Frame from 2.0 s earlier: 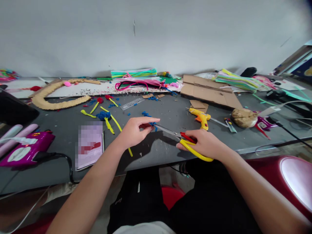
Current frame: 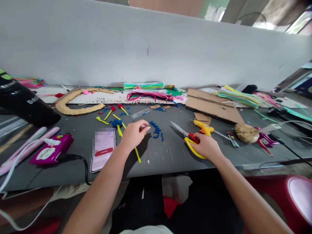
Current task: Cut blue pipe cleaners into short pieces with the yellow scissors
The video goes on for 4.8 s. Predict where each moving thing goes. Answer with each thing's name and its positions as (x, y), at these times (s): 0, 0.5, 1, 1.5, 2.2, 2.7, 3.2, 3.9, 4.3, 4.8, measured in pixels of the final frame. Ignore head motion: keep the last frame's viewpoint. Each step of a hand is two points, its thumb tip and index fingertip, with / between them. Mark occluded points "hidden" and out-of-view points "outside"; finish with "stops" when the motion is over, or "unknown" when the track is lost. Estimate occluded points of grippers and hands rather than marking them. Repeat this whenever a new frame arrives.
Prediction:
yellow and red scissors: (188, 136) (178, 124) (167, 115) (169, 112) (169, 112) (174, 113) (182, 116) (178, 122) stops
short blue pipe cleaner piece: (149, 125) hidden hidden hidden hidden (151, 112) (153, 113) (156, 115) stops
left hand: (148, 128)/(149, 127) (138, 124)/(138, 121) (139, 118)/(140, 120) (143, 118)/(144, 119) (142, 114)/(141, 113) (150, 113)/(150, 114) (153, 113)/(152, 115) (152, 116)/(155, 118) stops
right hand: (187, 141)/(192, 141) (179, 128)/(182, 128) (169, 120)/(171, 119) (169, 117)/(171, 116) (170, 117)/(172, 116) (176, 119)/(178, 115) (180, 124)/(184, 118) (178, 128)/(183, 124) stops

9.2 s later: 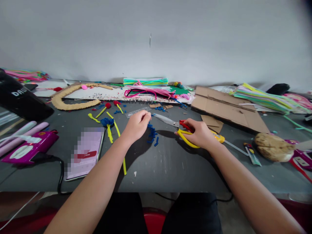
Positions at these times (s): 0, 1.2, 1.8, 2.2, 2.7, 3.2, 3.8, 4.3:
yellow and red scissors: (178, 125) (178, 126) (178, 126) (178, 126) (186, 119) (182, 122) (179, 125) (178, 126)
right hand: (178, 133)/(187, 130) (177, 134)/(187, 131) (179, 134)/(187, 131) (180, 133)/(187, 132) (181, 126)/(190, 125) (178, 129)/(187, 127) (176, 133)/(185, 131) (176, 134)/(186, 132)

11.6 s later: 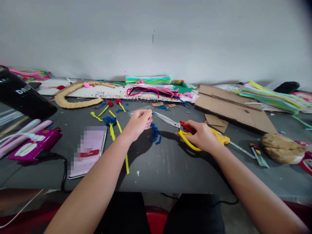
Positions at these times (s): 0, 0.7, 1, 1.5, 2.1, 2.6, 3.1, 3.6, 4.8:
yellow and red scissors: (180, 126) (179, 127) (182, 122) (188, 115) (188, 115) (195, 112) (189, 118) (188, 121) (183, 125)
short blue pipe cleaner piece: (154, 114) (154, 114) (155, 114) (174, 126) (176, 127) (170, 121) (160, 113) (151, 108) (155, 111)
left hand: (154, 112)/(146, 121) (154, 113)/(146, 121) (155, 114)/(148, 122) (175, 124)/(169, 133) (177, 128)/(175, 131) (170, 121)/(168, 124) (160, 113)/(158, 117) (152, 109)/(151, 113) (155, 113)/(153, 115)
right hand: (179, 134)/(186, 133) (180, 134)/(187, 134) (177, 132)/(185, 130) (174, 130)/(181, 125) (176, 129)/(183, 126) (182, 121)/(190, 121) (181, 126)/(196, 129) (181, 128)/(194, 129) (180, 131)/(191, 132)

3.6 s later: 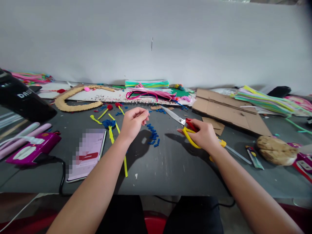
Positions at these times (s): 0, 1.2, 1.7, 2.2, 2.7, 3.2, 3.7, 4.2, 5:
yellow and red scissors: (185, 124) (181, 127) (182, 128) (181, 128) (181, 128) (181, 128) (180, 128) (182, 126) (179, 128)
short blue pipe cleaner piece: (150, 112) (153, 115) (154, 115) (154, 115) (154, 116) (154, 116) (154, 116) (155, 117) (136, 139)
left hand: (150, 113)/(149, 116) (154, 116)/(152, 119) (154, 117)/(152, 118) (154, 117)/(152, 118) (154, 117)/(152, 119) (154, 118)/(152, 119) (154, 118)/(152, 119) (155, 118)/(153, 120) (134, 141)/(134, 145)

